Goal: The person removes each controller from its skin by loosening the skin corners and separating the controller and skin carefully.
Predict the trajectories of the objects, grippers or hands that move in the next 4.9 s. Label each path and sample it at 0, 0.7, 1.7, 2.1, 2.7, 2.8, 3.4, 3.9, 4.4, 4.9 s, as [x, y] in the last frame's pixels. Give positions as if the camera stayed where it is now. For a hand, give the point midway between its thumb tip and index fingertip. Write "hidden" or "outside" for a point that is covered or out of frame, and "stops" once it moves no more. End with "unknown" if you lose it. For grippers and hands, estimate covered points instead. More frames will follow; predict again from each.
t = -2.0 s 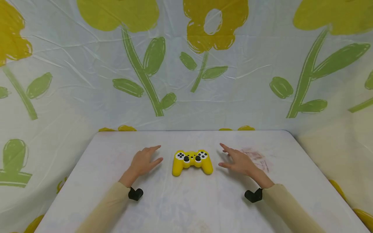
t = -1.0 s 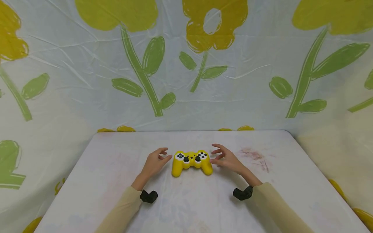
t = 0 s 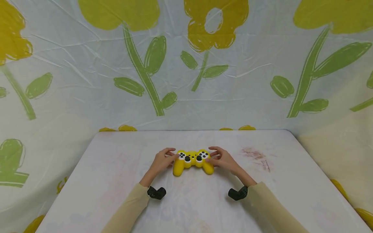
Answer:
left hand: [183, 152] [186, 155] [186, 157] [185, 157] [186, 158] [186, 158] [186, 159] stops

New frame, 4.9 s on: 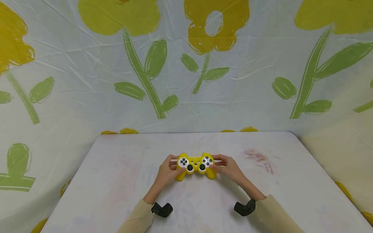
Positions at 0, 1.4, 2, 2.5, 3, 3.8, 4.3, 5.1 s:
yellow silicone controller skin: [196, 166] [197, 161] [196, 158] stops
left hand: [189, 164] [190, 157] [189, 153] stops

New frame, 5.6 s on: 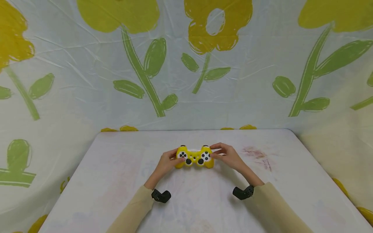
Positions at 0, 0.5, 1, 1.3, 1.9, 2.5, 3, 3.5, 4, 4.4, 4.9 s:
right hand: [216, 152] [213, 149] [209, 151] [207, 153] [207, 155] stops

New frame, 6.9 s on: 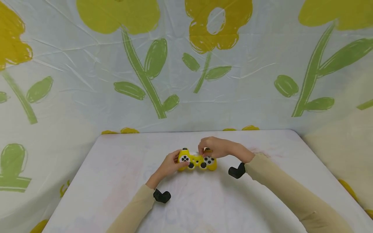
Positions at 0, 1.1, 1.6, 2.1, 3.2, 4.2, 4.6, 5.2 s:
right hand: [208, 158] [207, 157] [209, 157] [212, 157] [216, 157] [219, 157] [219, 157] [216, 155]

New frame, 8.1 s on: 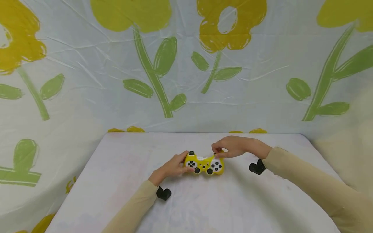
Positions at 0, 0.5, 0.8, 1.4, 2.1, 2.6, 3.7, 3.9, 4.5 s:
right hand: [223, 157] [225, 159] [226, 160] [227, 163] [228, 164] [229, 166] [232, 174] [232, 175] [231, 170]

